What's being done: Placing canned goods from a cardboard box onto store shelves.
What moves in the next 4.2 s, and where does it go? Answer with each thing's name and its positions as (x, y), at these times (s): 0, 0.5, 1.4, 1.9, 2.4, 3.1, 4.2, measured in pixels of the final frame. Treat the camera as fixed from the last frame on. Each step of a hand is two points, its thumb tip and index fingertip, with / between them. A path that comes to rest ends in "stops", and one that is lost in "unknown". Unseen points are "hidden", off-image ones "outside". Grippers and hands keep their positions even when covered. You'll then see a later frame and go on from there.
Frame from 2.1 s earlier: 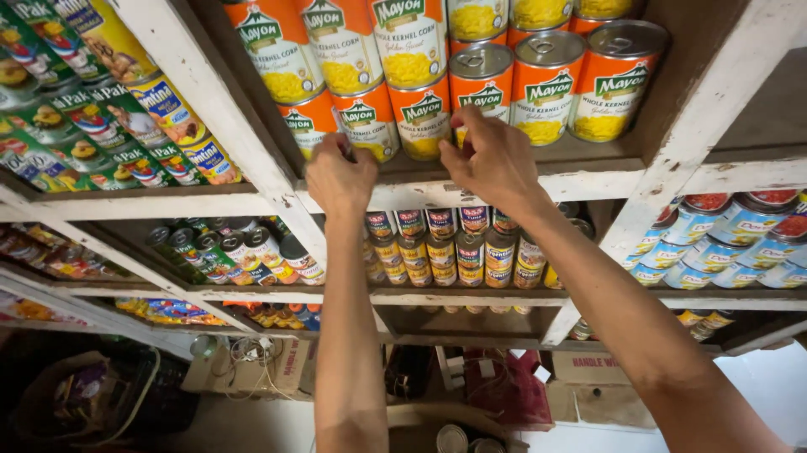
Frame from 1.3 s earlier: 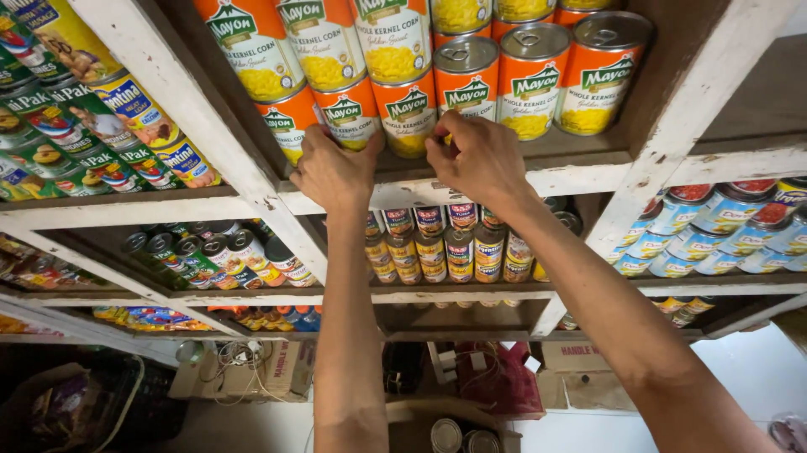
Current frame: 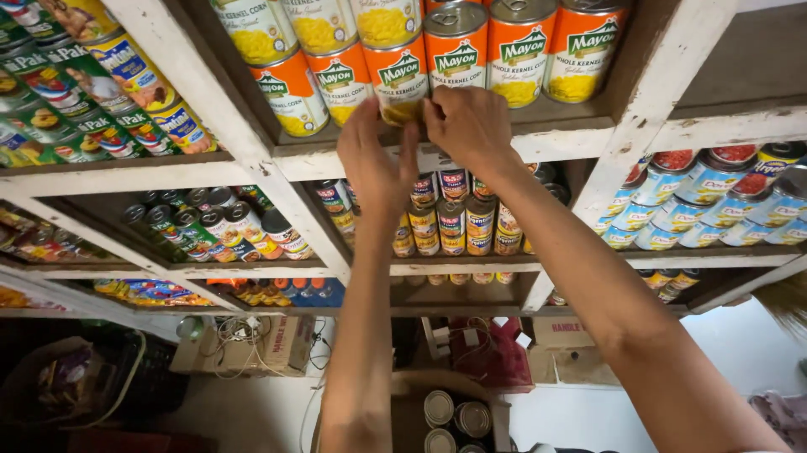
left hand: (410, 126)/(376, 100) (442, 420)/(430, 417) outside outside outside outside outside

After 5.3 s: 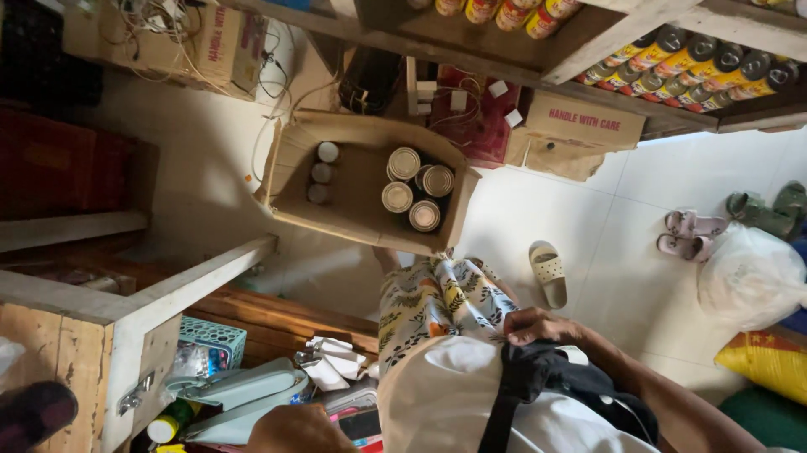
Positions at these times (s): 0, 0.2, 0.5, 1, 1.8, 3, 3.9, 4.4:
orange and yellow Mayon corn can: (328, 152) (328, 152) (328, 152) (328, 152) (328, 152) hidden (360, 155) (394, 171)
left hand: outside/(702, 442) outside/(500, 394) (427, 309)/(433, 280) (392, 227)/(389, 224) (354, 171)/(346, 167) (370, 129)/(350, 119) (376, 136)/(354, 124) (381, 151)/(365, 127)
right hand: (511, 342)/(512, 343) (507, 333)/(508, 338) (497, 305)/(500, 300) (453, 231)/(450, 228) (428, 125)/(431, 108) (443, 110)/(446, 101) (434, 104)/(438, 99) (408, 132)/(417, 106)

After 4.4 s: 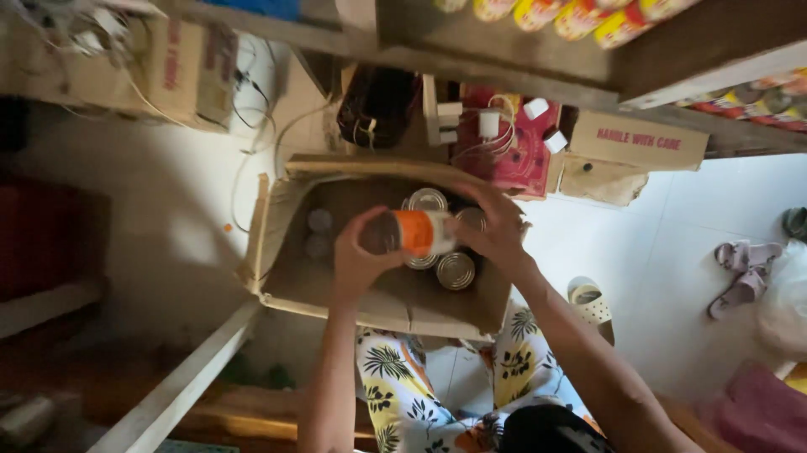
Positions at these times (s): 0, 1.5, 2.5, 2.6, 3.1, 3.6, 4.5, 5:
left hand: (408, 249)/(381, 210) outside unknown
right hand: (452, 224)/(463, 184) outside unknown

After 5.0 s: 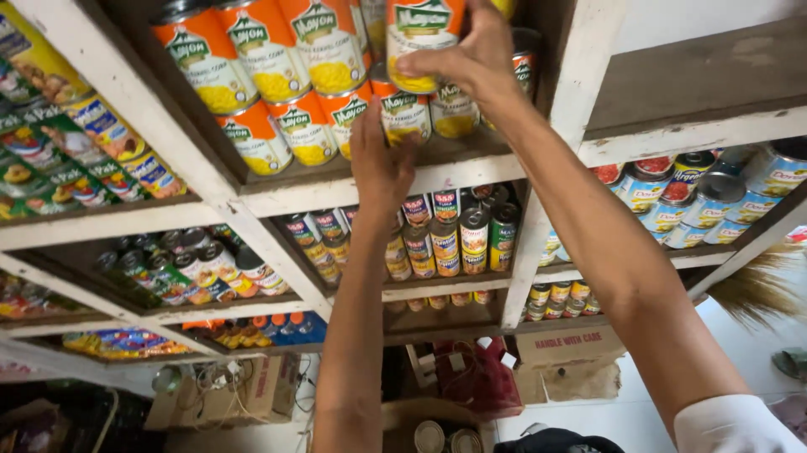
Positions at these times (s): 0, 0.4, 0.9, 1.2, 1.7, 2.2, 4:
orange and yellow Mayon corn can: (424, 35) (391, 15) (386, 25) (386, 24) (384, 33) (384, 40) hidden
left hand: (418, 140)/(376, 101) (418, 123)/(367, 79) (416, 122)/(368, 79) (419, 123)/(370, 80) (419, 123)/(371, 80) (419, 123)/(369, 80) (416, 140)/(395, 136)
right hand: (403, 62)/(426, 7) (377, 45)/(395, 6) (374, 47)/(389, 23) (377, 49)/(390, 25) (378, 48)/(382, 34) (386, 57)/(391, 55) unknown

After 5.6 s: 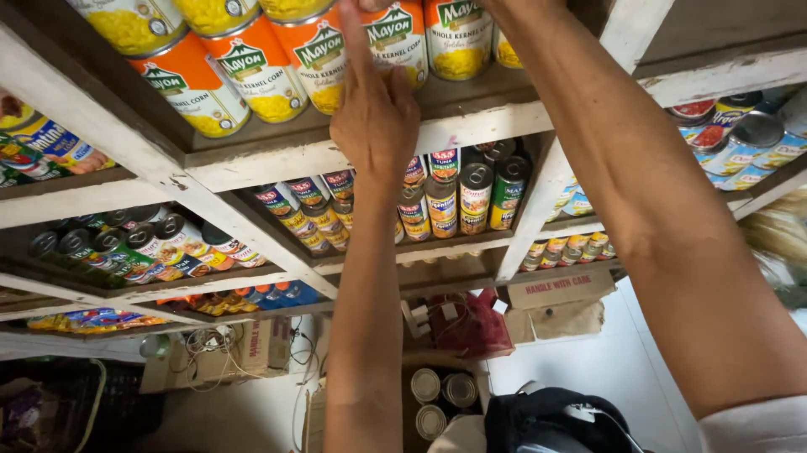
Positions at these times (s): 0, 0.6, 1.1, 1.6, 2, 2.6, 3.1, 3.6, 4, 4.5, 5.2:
left hand: (398, 72)/(332, 15) (403, 71)/(347, 2) (401, 71)/(346, 0) (408, 69)/(350, 1) (415, 68)/(350, 4) (404, 70)/(373, 28) (367, 79)/(309, 73) (367, 79)/(312, 73) (290, 88)/(268, 73) (308, 93)/(236, 73) (311, 93)/(241, 74)

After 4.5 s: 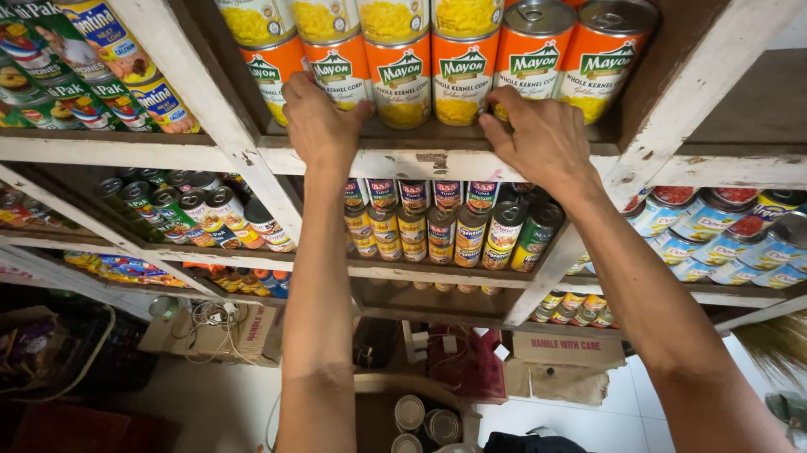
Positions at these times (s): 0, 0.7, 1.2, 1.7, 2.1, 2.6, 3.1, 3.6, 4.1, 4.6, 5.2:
left hand: (367, 107)/(310, 78) (370, 107)/(315, 80) (426, 96)/(375, 84) (469, 103)/(437, 87) (460, 107)/(437, 89) (461, 115)/(441, 91) (443, 98)/(413, 81) (429, 92)/(376, 73) (403, 88)/(375, 74) (314, 93)/(282, 75) (318, 93)/(262, 67)

